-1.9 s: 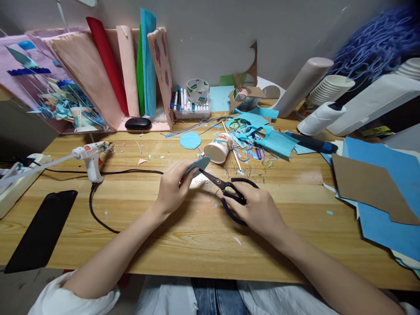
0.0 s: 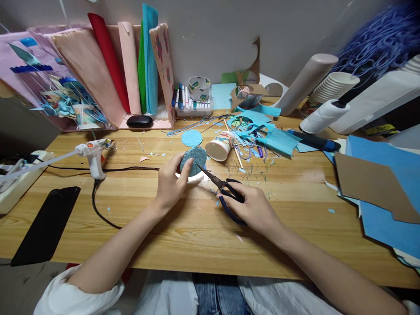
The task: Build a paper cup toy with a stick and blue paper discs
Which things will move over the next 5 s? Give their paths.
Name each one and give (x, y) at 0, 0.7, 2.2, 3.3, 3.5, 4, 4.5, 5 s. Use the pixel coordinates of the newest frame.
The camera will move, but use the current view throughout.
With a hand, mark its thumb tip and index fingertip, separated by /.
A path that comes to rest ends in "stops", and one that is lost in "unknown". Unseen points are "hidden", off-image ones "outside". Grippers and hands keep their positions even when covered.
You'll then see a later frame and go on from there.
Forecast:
black scissors: (223, 188) (220, 193) (227, 192) (227, 193) (226, 195) (226, 196) (225, 195) (256, 157)
blue paper disc: (194, 161) (197, 163) (187, 155) (196, 161) (197, 161) (198, 163) (197, 164) (174, 151)
left hand: (192, 163)/(192, 160) (196, 169)/(197, 165) (185, 157)/(180, 159) (192, 165)/(193, 159) (193, 166)/(194, 159) (194, 169)/(196, 161) (195, 169)/(197, 165) (174, 152)/(173, 155)
right hand: (221, 195)/(219, 193) (218, 201)/(218, 196) (221, 196)/(217, 200) (225, 192)/(213, 206) (222, 196)/(214, 208) (223, 196)/(211, 210) (225, 192)/(212, 211) (247, 162)/(241, 163)

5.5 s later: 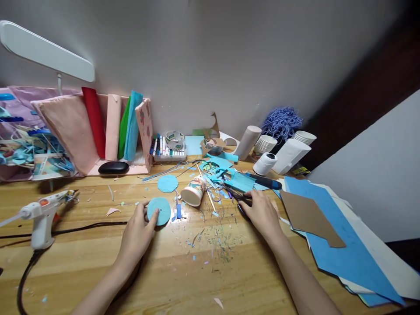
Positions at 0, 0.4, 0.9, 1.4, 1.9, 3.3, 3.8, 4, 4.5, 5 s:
black scissors: (238, 196) (244, 204) stops
printed paper cup: (194, 192) (194, 192) (179, 185) (179, 224) (172, 227) (188, 238) (171, 214) (177, 218) (202, 232) (188, 229)
wooden stick: (207, 189) (210, 195) (226, 184) (205, 183) (186, 207) (230, 184) stops
piece of blue yarn: hidden hidden hidden (206, 193) (206, 193) (225, 213) (234, 230) (222, 233) (222, 221) (218, 234)
left hand: (159, 209)/(154, 203) (189, 206)/(179, 187) (190, 192)/(182, 187) (177, 241)/(184, 212) (161, 244)/(181, 208) (189, 261)/(194, 224) (163, 223)/(178, 206) (166, 210)/(184, 210) (199, 256)/(193, 210) (193, 245)/(186, 216)
right hand: (239, 200)/(242, 198) (215, 204)/(215, 208) (235, 190)/(234, 193) (221, 214)/(215, 216) (207, 238)/(203, 248) (204, 236)/(193, 226) (223, 204)/(220, 205) (217, 213)/(215, 209) (210, 223)/(213, 223) (215, 219)/(209, 216)

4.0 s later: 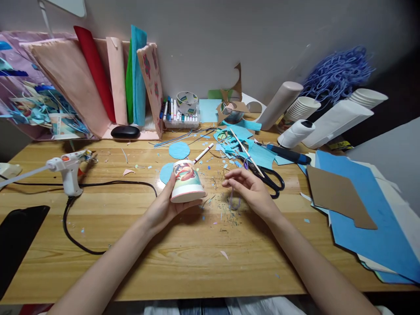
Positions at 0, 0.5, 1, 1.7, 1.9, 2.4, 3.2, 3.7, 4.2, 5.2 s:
printed paper cup: (187, 182) (212, 197) (198, 194) (196, 191) (194, 186) (192, 185) (196, 193) (203, 210) (205, 211) (209, 203)
piece of blue yarn: (233, 199) (235, 189) (230, 200) (230, 206) (228, 207) (221, 208) (231, 194) (237, 181) stops
left hand: (175, 174)/(194, 176) (208, 218)/(204, 176) (202, 207)/(196, 181) (202, 206)/(196, 179) (201, 203)/(194, 177) (201, 202)/(193, 177) (202, 205)/(197, 181) (201, 213)/(207, 199) (208, 227)/(205, 199) (208, 209)/(207, 199)
right hand: (230, 180)/(227, 178) (221, 190)/(224, 190) (227, 186)/(221, 183) (220, 193)/(222, 191) (221, 191)/(215, 185) (215, 204)/(216, 191) (228, 190)/(225, 185) (212, 221)/(201, 220) (217, 227)/(203, 222) (210, 202)/(203, 204)

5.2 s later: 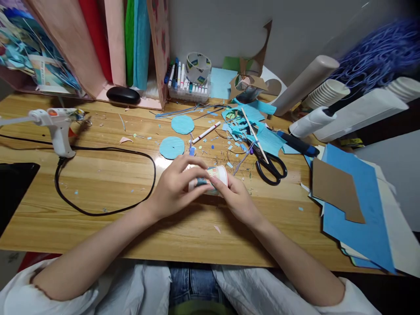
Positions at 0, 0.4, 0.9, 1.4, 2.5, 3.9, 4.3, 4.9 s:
printed paper cup: (210, 179) (215, 178) (215, 175) (217, 174) (209, 172) (185, 158) (187, 164) (194, 169)
wooden stick: (255, 136) (255, 136) (255, 136) (255, 136) (255, 136) (318, 201) (315, 214) (259, 201)
piece of blue yarn: (242, 160) (243, 160) (244, 161) (246, 160) (222, 176) (223, 190) (237, 189) (230, 202)
left hand: (208, 185)/(209, 174) (207, 185)/(210, 182) (206, 181)/(206, 182) (205, 176)/(206, 176) (205, 184)/(210, 159) (190, 168)/(183, 143) (194, 174)/(186, 147) (199, 181)/(194, 153)
right hand: (211, 178)/(203, 180) (212, 176)/(207, 181) (212, 174)/(207, 179) (216, 171)/(209, 173) (231, 167)/(223, 169) (346, 204)/(293, 201) (355, 239)/(292, 212) (254, 204)/(235, 196)

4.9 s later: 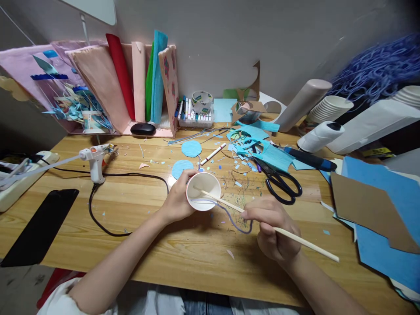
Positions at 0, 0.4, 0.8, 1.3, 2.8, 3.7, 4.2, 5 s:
printed paper cup: (203, 191) (213, 207) (212, 206) (214, 205) (239, 172) (196, 189) (202, 193) (146, 155)
wooden stick: (262, 223) (238, 224) (227, 214) (231, 200) (230, 175) (195, 189) (199, 192) (153, 160)
piece of blue yarn: (235, 223) (217, 220) (222, 228) (227, 221) (195, 181) (199, 168) (199, 172) (179, 183)
left hand: (209, 202)/(202, 176) (215, 213)/(216, 189) (213, 210)/(214, 186) (209, 204)/(217, 181) (150, 162)/(143, 154) (192, 169)/(200, 171) (196, 171)/(205, 175) (128, 145)/(138, 143)
right hand: (258, 226)/(240, 218) (226, 218)/(215, 212) (228, 218)/(219, 216) (230, 203)/(233, 198) (248, 180)/(256, 184) (217, 211)/(208, 209) (212, 209)/(208, 209) (254, 168)/(252, 172)

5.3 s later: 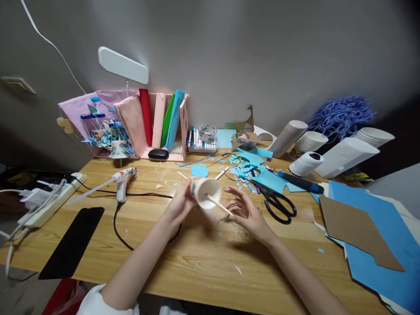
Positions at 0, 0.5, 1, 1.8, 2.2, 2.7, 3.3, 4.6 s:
blue paper disc: (193, 188) (193, 188) (193, 188) (193, 188) (193, 188) (193, 188) (197, 204) (196, 210)
printed paper cup: (206, 192) (249, 159) (290, 128) (230, 173) stops
wooden stick: (207, 195) (254, 163) (298, 129) (225, 172) stops
white hot glue gun: (123, 181) (123, 181) (123, 181) (120, 184) (144, 195) (228, 187) (234, 191) (217, 200)
piece of blue yarn: (202, 194) (221, 179) (226, 188) (234, 203) (234, 203) hidden hidden hidden
left hand: (191, 175)/(199, 177) (247, 143)/(253, 155) (176, 211)/(181, 208) (126, 197)/(124, 196) (157, 210)/(151, 213) (199, 200)/(196, 195) (195, 216)/(194, 184) (194, 223)/(194, 188)
right hand: (230, 212)/(230, 187) (254, 168)/(254, 150) (288, 146)/(295, 125) (256, 190)/(247, 174) (193, 226)/(185, 211) (220, 194)/(214, 193) (227, 197)/(220, 210) (219, 208)/(222, 219)

